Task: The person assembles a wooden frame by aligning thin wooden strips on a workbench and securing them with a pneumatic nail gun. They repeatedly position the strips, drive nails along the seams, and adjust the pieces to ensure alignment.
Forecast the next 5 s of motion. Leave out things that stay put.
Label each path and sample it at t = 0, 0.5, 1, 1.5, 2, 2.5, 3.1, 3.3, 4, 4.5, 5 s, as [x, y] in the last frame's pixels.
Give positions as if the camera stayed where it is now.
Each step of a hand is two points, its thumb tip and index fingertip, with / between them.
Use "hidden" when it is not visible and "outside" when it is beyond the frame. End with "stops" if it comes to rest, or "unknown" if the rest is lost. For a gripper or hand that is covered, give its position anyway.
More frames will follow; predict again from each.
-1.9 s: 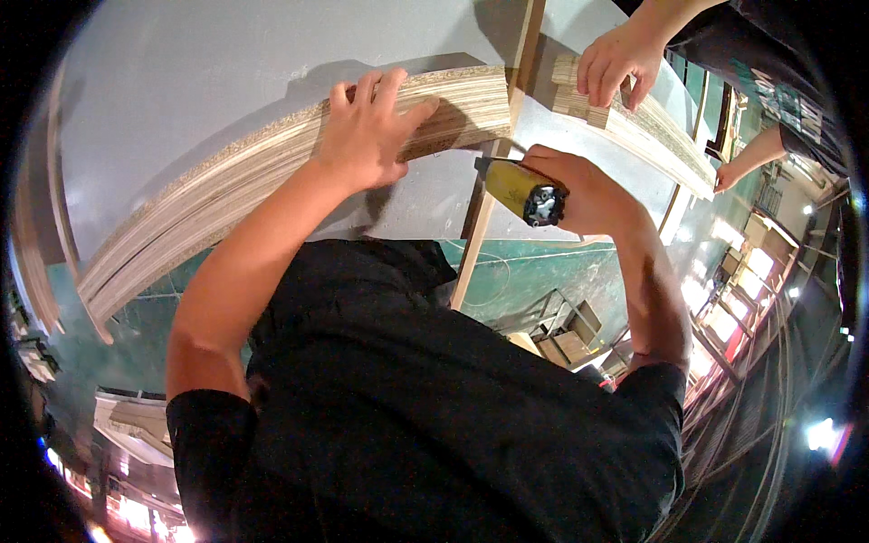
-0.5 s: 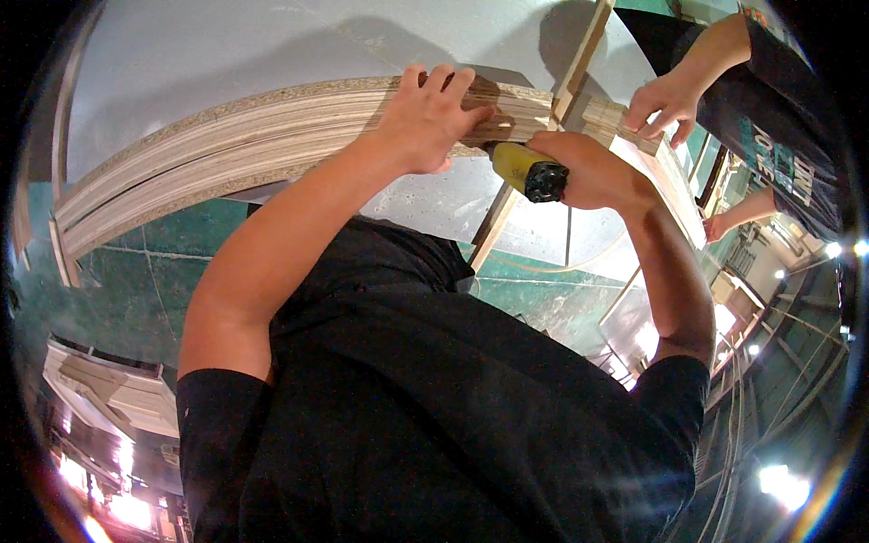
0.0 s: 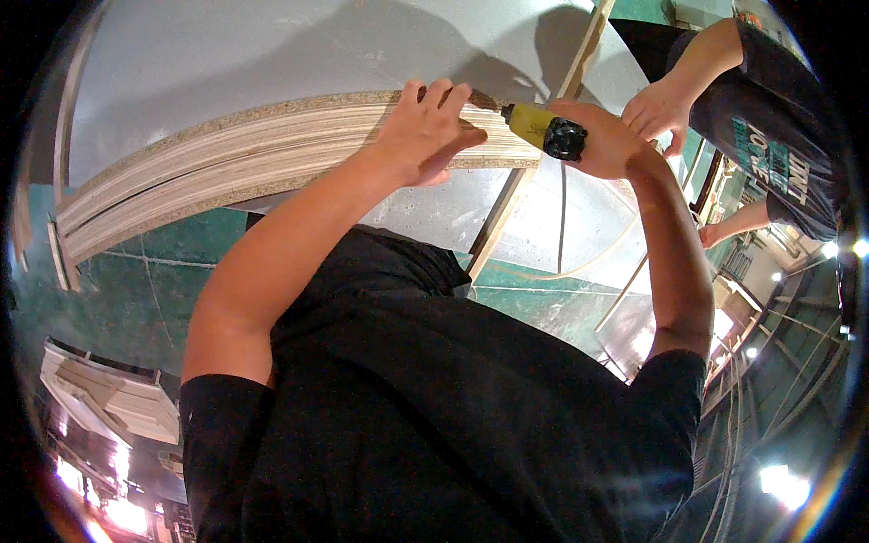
yellow pneumatic nail gun: [540, 129] [531, 125] [526, 122] [486, 243] [374, 219] [364, 120] hidden hidden hidden [316, 120] [316, 120]
bundle of wooden strips: [282, 147] [283, 147] [280, 146] [311, 144] [310, 112] [416, 3] [581, 240] [599, 249] [599, 247] [572, 240] [558, 232]
left hand: [441, 170]/[479, 130] [442, 173]/[476, 136] [443, 164]/[477, 134] [306, 190]/[345, 113] [234, 179]/[269, 104] [223, 138]/[279, 15] [527, 263]/[581, 238] [555, 265]/[601, 249] [573, 257]/[611, 227] [439, 163]/[442, 108] [422, 133]/[426, 88]
right hand: [561, 159]/[541, 111] [555, 157]/[531, 105] [548, 142]/[526, 112] [498, 264]/[490, 224] [366, 232]/[370, 195] [334, 143]/[344, 97] [548, 259]/[539, 218] [580, 257]/[572, 233] [591, 243]/[585, 238] [576, 246]/[570, 238] [571, 242]/[562, 236]

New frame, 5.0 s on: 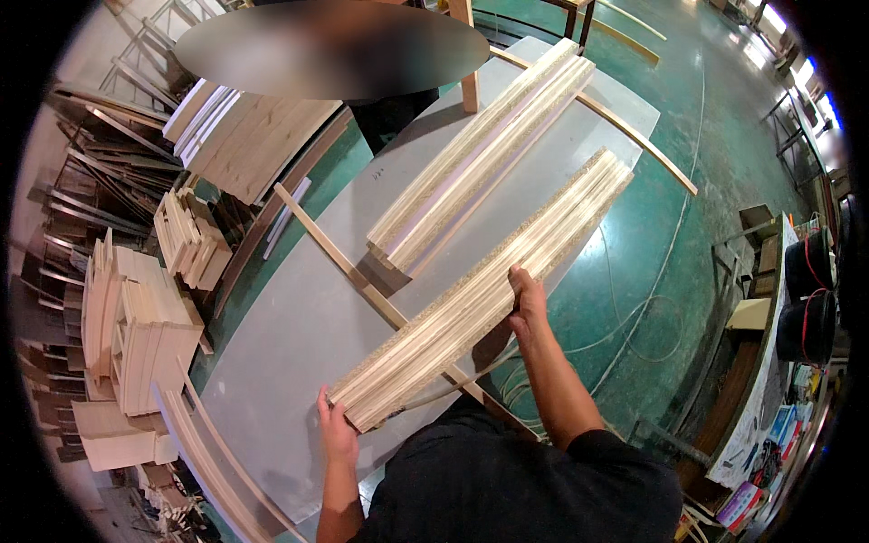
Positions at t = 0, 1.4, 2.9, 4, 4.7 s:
bundle of wooden strips: [486, 292] [495, 289] [502, 293] [504, 249] [514, 220]
left hand: [337, 402]/[326, 385] [372, 405]/[351, 387] [383, 407]/[363, 388] [392, 368]/[367, 348] [412, 341]/[386, 322]
right hand: [515, 268]/[522, 263] [520, 267]/[526, 264] [529, 259]/[531, 257] [525, 221]/[548, 219] [537, 190]/[560, 191]

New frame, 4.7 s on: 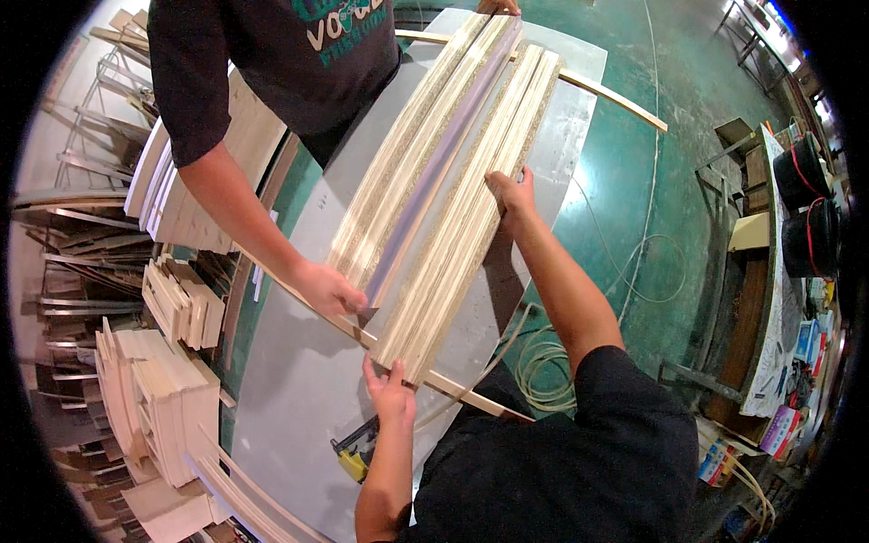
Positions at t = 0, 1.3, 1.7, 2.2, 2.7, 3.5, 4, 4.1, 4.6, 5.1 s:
yellow pneumatic nail gun: [357, 452] [357, 452] [357, 452] [366, 451] [363, 450] [360, 450] [346, 472] [347, 470] [358, 466] [368, 474]
left hand: [399, 365]/[371, 351] [385, 440]/[382, 434] [356, 469]/[342, 462] [370, 462]/[369, 461] [367, 465]/[369, 464] [367, 468]/[355, 456] [380, 485]/[364, 478] [383, 482]/[365, 477] [381, 494]/[369, 486] outside
right hand: [489, 174]/[516, 165] [457, 343]/[452, 326] [408, 427]/[403, 420] [410, 423]/[404, 410] [409, 425]/[401, 412] [399, 425]/[380, 411] [375, 443]/[354, 436] [375, 442]/[356, 435] [395, 415]/[370, 410] [364, 457]/[340, 452]

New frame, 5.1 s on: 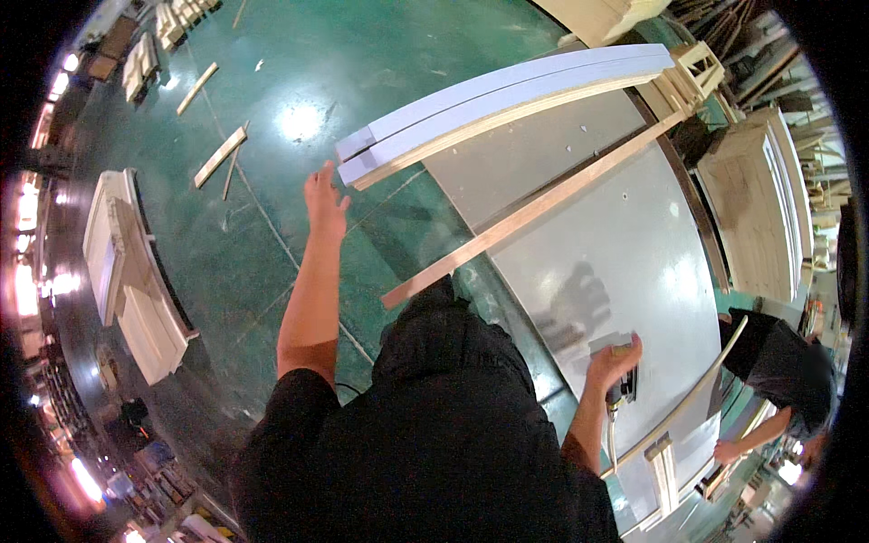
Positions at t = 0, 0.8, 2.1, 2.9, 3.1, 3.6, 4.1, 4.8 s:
yellow pneumatic nail gun: [621, 377] [621, 368] [621, 368] [615, 379] [628, 415] [622, 438] [637, 448] [635, 452]
bundle of lavender-faced wooden strips: [502, 105] [525, 139] [594, 290] [596, 261] [587, 235] [621, 248] [606, 243] [607, 246]
left hand: [333, 166]/[326, 169] [378, 226]/[377, 210] [412, 308]/[419, 282] [400, 308]/[400, 279] [377, 278]/[378, 251] [515, 293]/[536, 250] [470, 301]/[474, 266] [468, 300]/[474, 263]
right hand: [612, 351]/[635, 338] [540, 136]/[524, 140] [588, 294]/[584, 288] [600, 397]/[614, 389] [610, 432]/[624, 425] [607, 450]/[623, 443] [625, 438]/[647, 430] [696, 285]/[698, 297]

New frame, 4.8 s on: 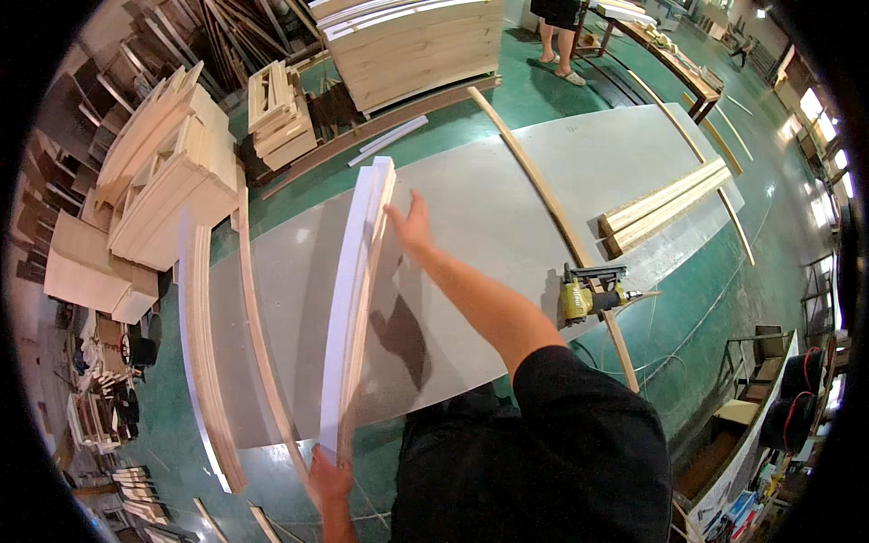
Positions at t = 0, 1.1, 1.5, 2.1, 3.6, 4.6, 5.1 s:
bundle of lavender-faced wooden strips: [349, 305] [351, 314] [349, 311] [354, 296] [363, 302] [426, 322] [438, 329]
left hand: [344, 460]/[317, 447] [351, 487]/[323, 477] [358, 458]/[324, 435] [352, 446]/[320, 422] [358, 517]/[345, 513] [341, 477]/[326, 473] [311, 491]/[306, 488]
right hand: [384, 208]/[413, 191] [373, 174]/[380, 158] [371, 168]/[380, 156] [372, 164]/[379, 162] [388, 160]/[396, 164] [468, 185]/[463, 172] [462, 169]/[459, 155]

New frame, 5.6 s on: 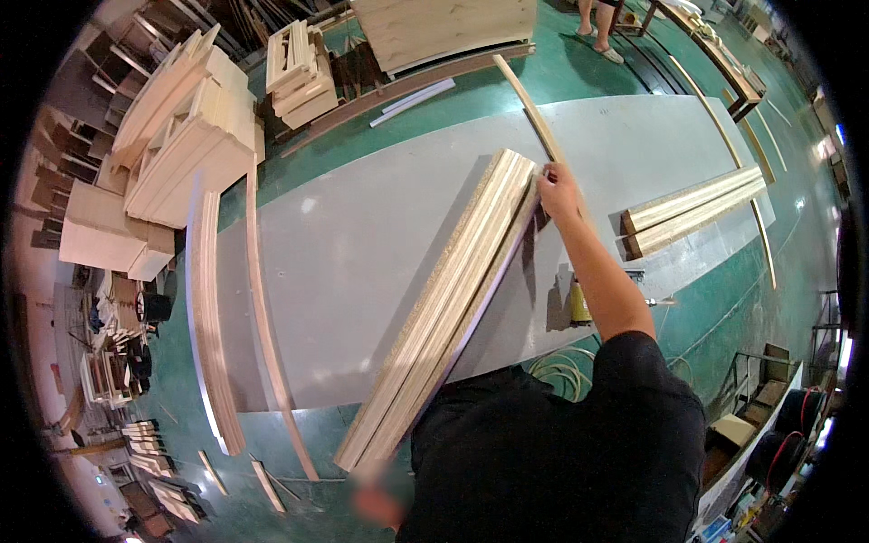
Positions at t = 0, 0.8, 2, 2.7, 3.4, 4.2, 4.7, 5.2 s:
bundle of lavender-faced wooden strips: [437, 310] [443, 304] [440, 310] [439, 315] [440, 308] [427, 336] [430, 347] [432, 338]
left hand: [370, 484]/[358, 480] [383, 469]/[374, 463] [388, 479]/[375, 472] [371, 479]/[370, 474] [382, 478]/[375, 473] [366, 491]/[362, 492] [349, 460]/[346, 460] [352, 464]/[353, 464]
right hand: [541, 178]/[547, 167] [517, 168]/[525, 159] [518, 171]/[527, 162] [525, 165]/[532, 164] [520, 170]/[531, 161] [504, 163]/[507, 149] [513, 129]/[512, 121] [512, 132]/[512, 130]

